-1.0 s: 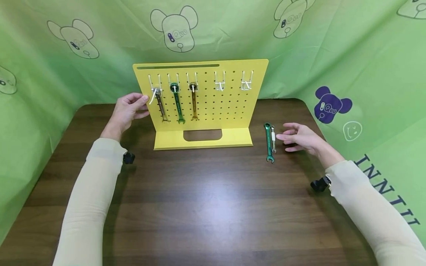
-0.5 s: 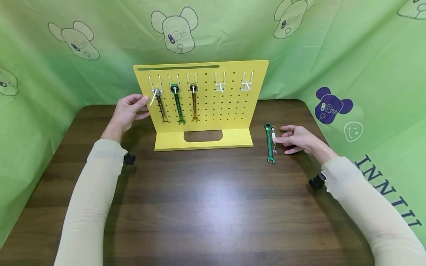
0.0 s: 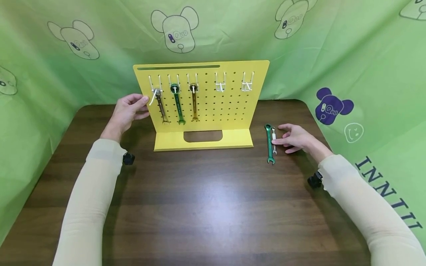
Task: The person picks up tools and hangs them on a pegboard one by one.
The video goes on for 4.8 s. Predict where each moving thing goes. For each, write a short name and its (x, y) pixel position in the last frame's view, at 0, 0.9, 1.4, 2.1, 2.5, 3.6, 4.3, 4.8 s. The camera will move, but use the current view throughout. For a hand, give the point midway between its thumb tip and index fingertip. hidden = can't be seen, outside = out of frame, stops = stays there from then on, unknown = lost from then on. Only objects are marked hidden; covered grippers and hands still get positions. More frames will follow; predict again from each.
small silver wrench with white label: (274, 140) (277, 140) (278, 141) (282, 140) (282, 140) (248, 123) (227, 110) (225, 109)
right hand: (286, 134) (285, 134) (287, 135) (288, 136) (289, 137) (255, 121) (237, 109) (235, 107)

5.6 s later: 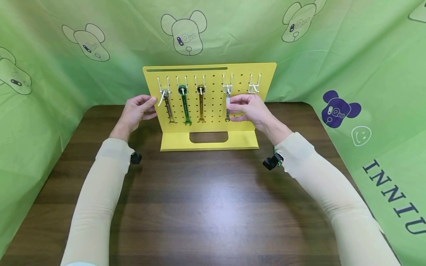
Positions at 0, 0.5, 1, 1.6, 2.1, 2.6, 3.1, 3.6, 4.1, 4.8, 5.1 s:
teal green ratchet wrench: (275, 146) (275, 146) (275, 146) (275, 146) (275, 146) (275, 146) (275, 146) (278, 146) (280, 146) (286, 146) (287, 145)
right hand: (238, 104) (238, 102) (238, 102) (252, 122) (287, 129) (293, 137) (288, 142) (288, 143) (290, 143) (294, 140) (296, 140)

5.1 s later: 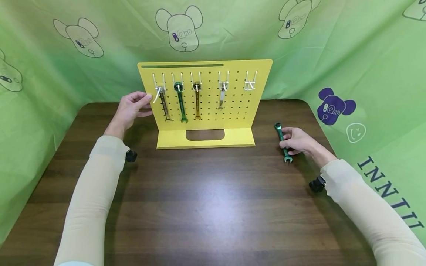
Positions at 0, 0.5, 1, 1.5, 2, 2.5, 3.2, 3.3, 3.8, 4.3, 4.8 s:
teal green ratchet wrench: (283, 143) (282, 143) (278, 139) (272, 132) (265, 128) (257, 124) (255, 113) (255, 113) (255, 113) (253, 111) (248, 108)
right hand: (292, 138) (290, 139) (286, 135) (280, 131) (272, 125) (266, 123) (265, 113) (265, 113) (265, 112) (263, 109) (258, 108)

